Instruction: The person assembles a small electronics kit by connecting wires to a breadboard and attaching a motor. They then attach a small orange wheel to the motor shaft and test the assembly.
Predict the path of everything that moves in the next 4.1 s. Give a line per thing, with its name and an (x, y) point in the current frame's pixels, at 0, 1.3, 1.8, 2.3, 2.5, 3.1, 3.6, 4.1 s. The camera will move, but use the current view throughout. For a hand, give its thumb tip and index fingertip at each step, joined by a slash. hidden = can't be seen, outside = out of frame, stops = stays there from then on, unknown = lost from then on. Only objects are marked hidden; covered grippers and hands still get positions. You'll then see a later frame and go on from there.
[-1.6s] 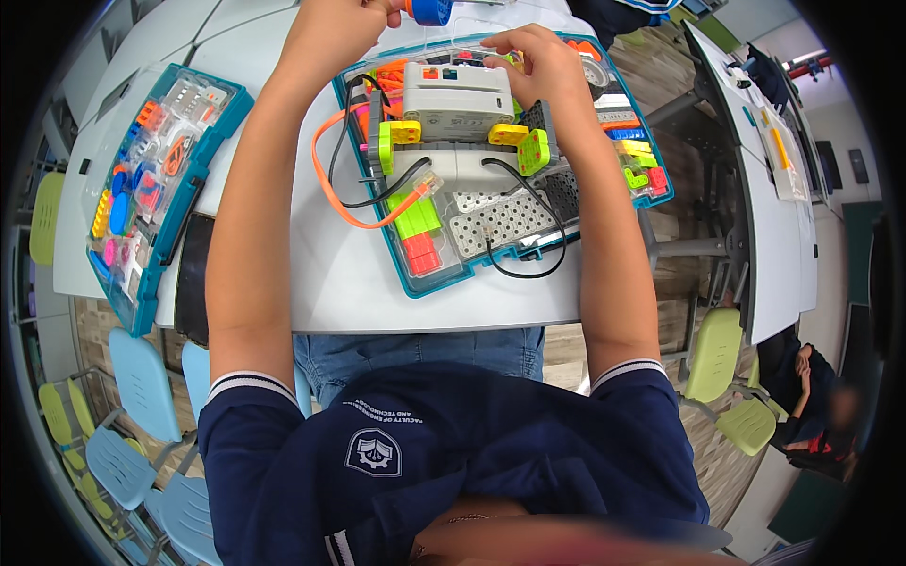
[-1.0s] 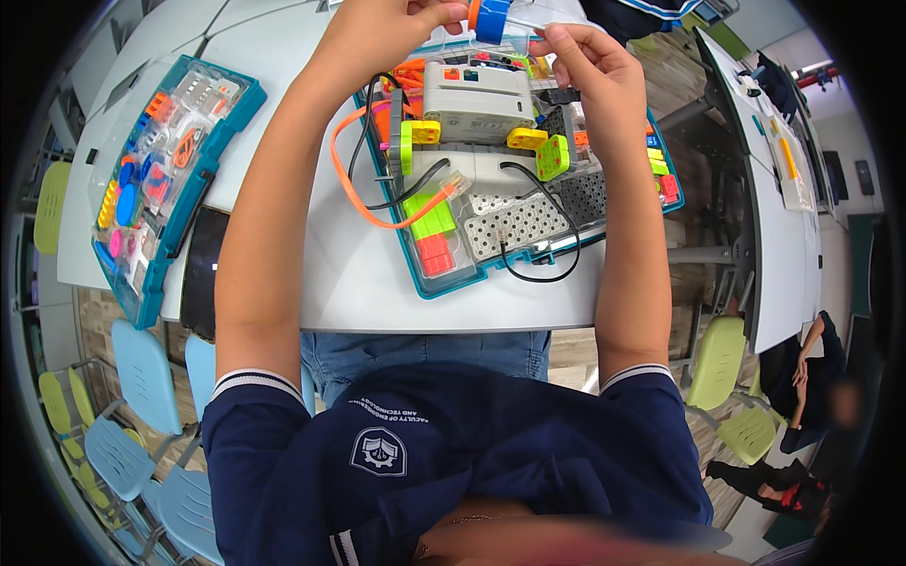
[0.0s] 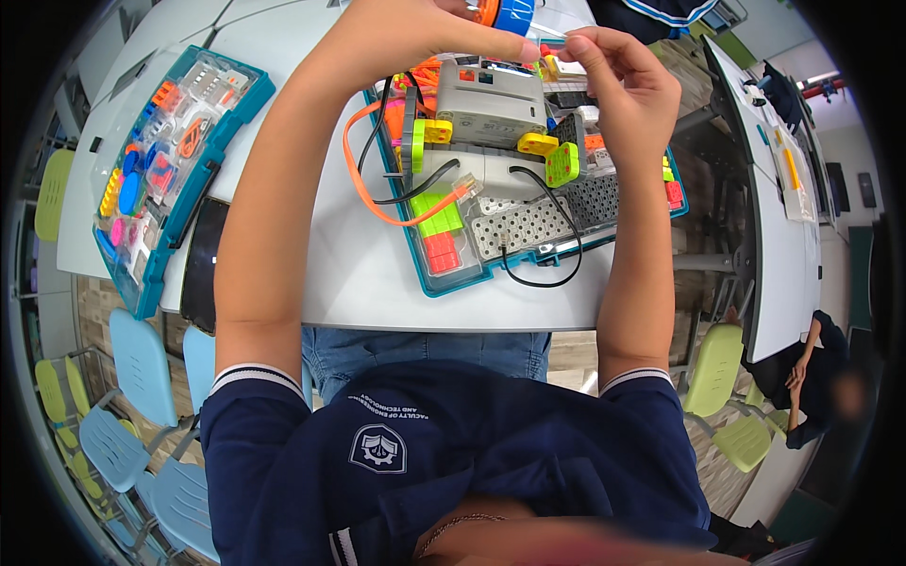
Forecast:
thin metal shaft: (555, 33) (556, 26) (561, 34) (589, 47) (601, 49) (626, 61) (602, 58) (657, 61)
black tire with gray hub: (608, 90) (608, 90) (608, 90) (608, 90) (608, 90) (608, 90) (615, 110) (617, 120)
left hand: (521, 57)/outside outside unknown
right hand: (567, 41)/(565, 36) (598, 42)/(585, 37) (600, 48)/(591, 35) (622, 55)/(627, 44) (634, 57)/(640, 48) (666, 70)/(665, 70) (627, 50)/(622, 51) (695, 73)/(686, 75)

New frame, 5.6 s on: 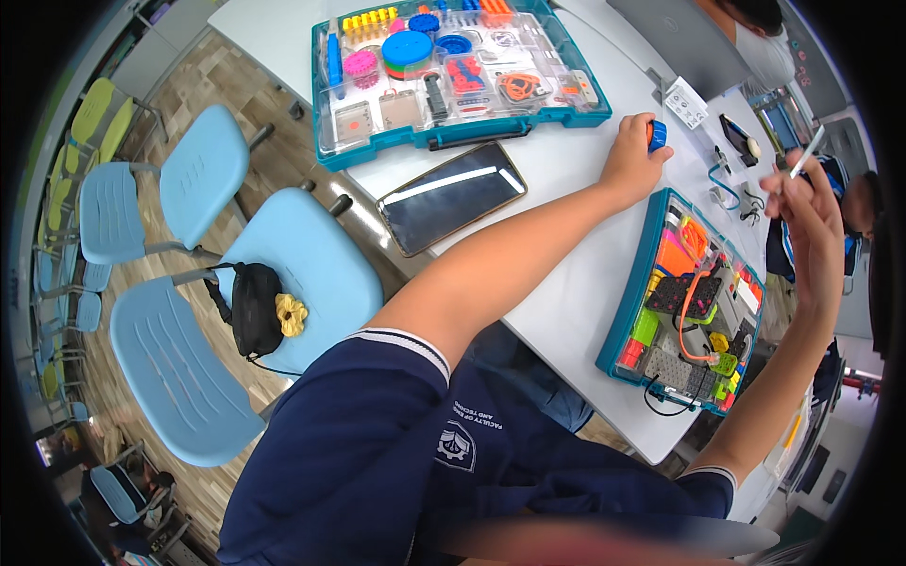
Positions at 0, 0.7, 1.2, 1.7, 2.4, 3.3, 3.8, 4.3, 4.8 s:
blue wheel with orange pulley: (655, 136) (663, 140) (669, 143) stops
thin metal shaft: (806, 154) (649, 38) (542, 6) (555, 17) (556, 18) outside (422, 7) (363, 22) (322, 37)
blue plastic pry tool: (334, 59) (334, 59) (334, 59) (334, 59) (334, 59) (334, 59) (341, 68) (332, 39) (336, 57)
left hand: (668, 153)/(650, 117) (683, 160)/(667, 130) (680, 160)/(657, 123) (675, 163)/(657, 129) (682, 169)/(660, 127) (681, 165)/(664, 130) stops
right hand: (794, 183)/(781, 164) outside (533, 2)/(529, 2) (550, 3)/(544, 9) (555, 28)/(554, 24) (458, 14)/(473, 18) (337, 39)/(366, 31) (325, 9)/(355, 3) (325, 55)/(330, 49)

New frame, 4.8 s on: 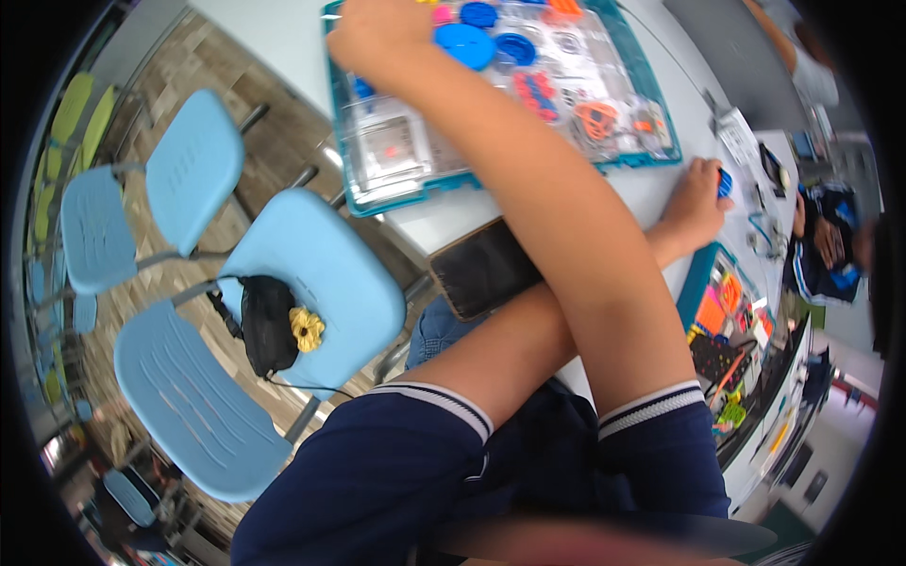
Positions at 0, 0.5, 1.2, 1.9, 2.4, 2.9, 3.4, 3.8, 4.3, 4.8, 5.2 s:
thin metal shaft: (333, 17) (418, 11) (599, 46) (598, 87) (574, 54) (555, 85) (613, 80) (565, 120) (585, 127) (578, 98) (640, 77)
right hand: (338, 40)/(343, 32) outside (616, 59)/(627, 63) (618, 73)/(608, 61) (575, 46)/(581, 35) (577, 69)/(580, 62) (623, 41)/(628, 44) (588, 92)/(584, 76) (601, 99)/(603, 90) (594, 83)/(594, 72) (657, 68)/(654, 61)

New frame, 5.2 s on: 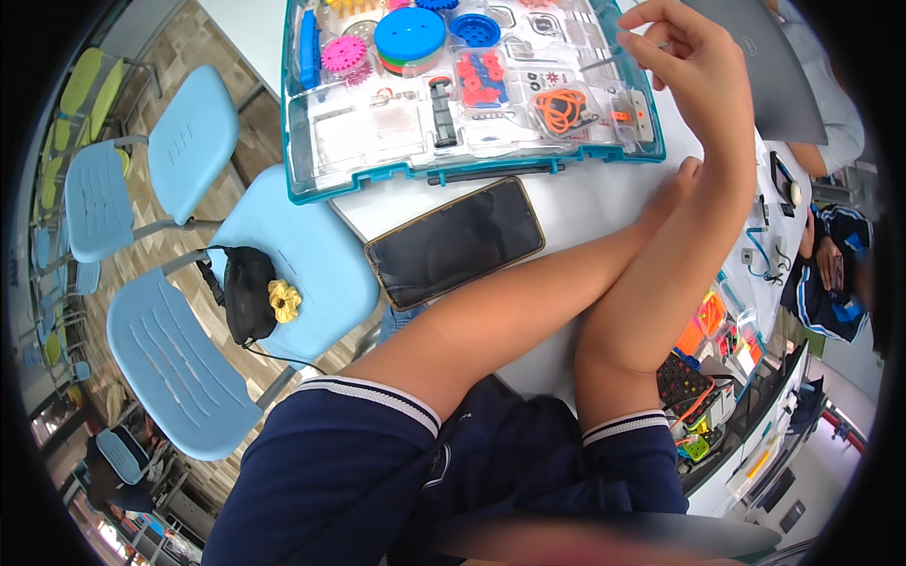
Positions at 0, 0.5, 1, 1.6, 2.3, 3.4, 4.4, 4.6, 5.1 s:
blue wheel with orange pulley: hidden hidden hidden hidden (723, 193) hidden (687, 152) (687, 152) (676, 140)
thin metal shaft: (614, 59) (601, 96) (574, 47) (578, 75) (579, 80) (662, 76) outside hidden (788, 521)
left hand: (714, 219)/(707, 166) (713, 220)/(706, 166) (710, 225)/(705, 171) (710, 226)/(705, 170) (713, 227)/(708, 169) (712, 215)/(707, 174) (700, 173)/(688, 138) (701, 163)/(689, 130) (685, 135)/(672, 107)
right hand: (635, 49)/(633, 42) (608, 70)/(608, 56) (596, 14)/(602, 16) (603, 47)/(598, 37) (598, 59)/(596, 50) (681, 59)/(689, 49) outside (655, 34)/(697, 18) (757, 479)/(780, 482)

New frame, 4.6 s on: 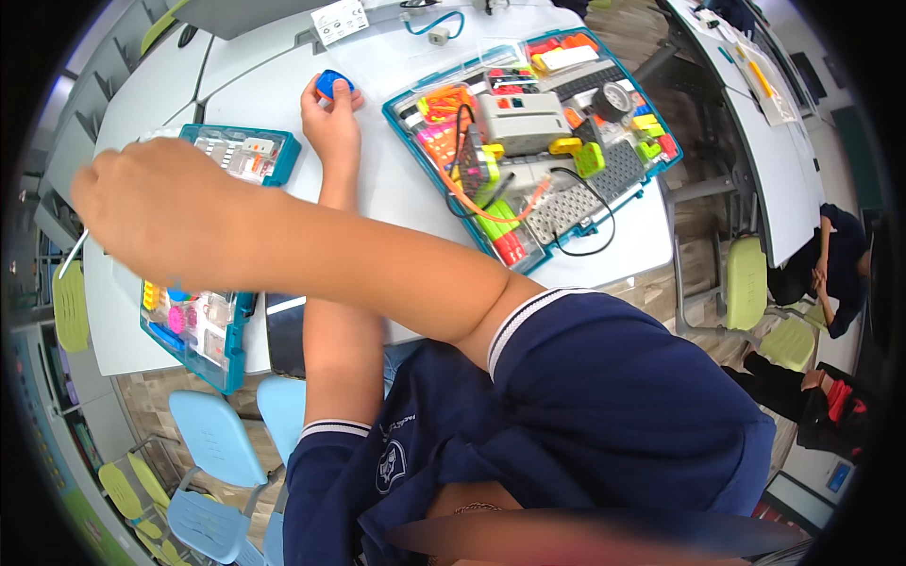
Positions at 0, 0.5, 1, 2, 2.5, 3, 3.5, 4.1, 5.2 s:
blue wheel with orange pulley: (333, 86) (322, 94) (311, 102) (315, 111) (316, 112) (314, 34) (584, 15) (572, 2) outside
thin metal shaft: (74, 253) (207, 153) (474, 54) (551, 51) hidden hidden hidden hidden hidden
left hand: (338, 77)/(320, 77) (321, 84)/(306, 84) (309, 92)/(300, 95) (317, 103)/(302, 106) (316, 105)/(304, 107) (340, 36)/(290, 18) (578, 50)/outside (584, 39)/outside (526, 13)/outside
right hand: (135, 236)/(126, 209) (369, 140)/(362, 84) (610, 15)/(614, 14) (568, 50)/(568, 51) (604, 42)/(597, 35) (707, 30)/(703, 18) (599, 50)/outside outside outside

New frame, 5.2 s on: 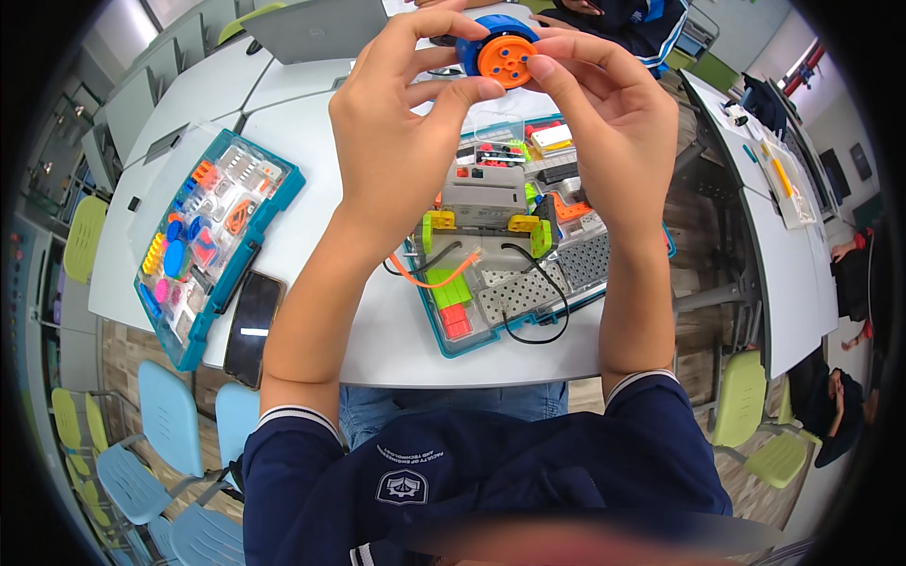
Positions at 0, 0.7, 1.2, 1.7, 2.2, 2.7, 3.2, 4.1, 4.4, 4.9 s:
blue wheel with orange pulley: (501, 52) (494, 53) (496, 56) (495, 57) (496, 56) (496, 61) (484, 75) (503, 89) (524, 97) (503, 101)
left hand: (482, 79)/(465, 28) (491, 72)/(469, 36) (495, 74)/(472, 39) (487, 71)/(468, 40) (483, 69)/(468, 44) (503, 96)/(482, 25) (511, 111)/(493, 37) (517, 128)/(497, 40) (557, 142)/(549, 41) (546, 143)/(484, 45)
right hand: (539, 60)/(539, 46) (519, 68)/(526, 54) (524, 66)/(525, 50) (524, 69)/(524, 57) (522, 65)/(523, 54) (524, 60)/(531, 45) (498, 77)/(494, 53) (520, 79)/(509, 69) (529, 83)/(532, 72) (537, 68)/(496, 102)

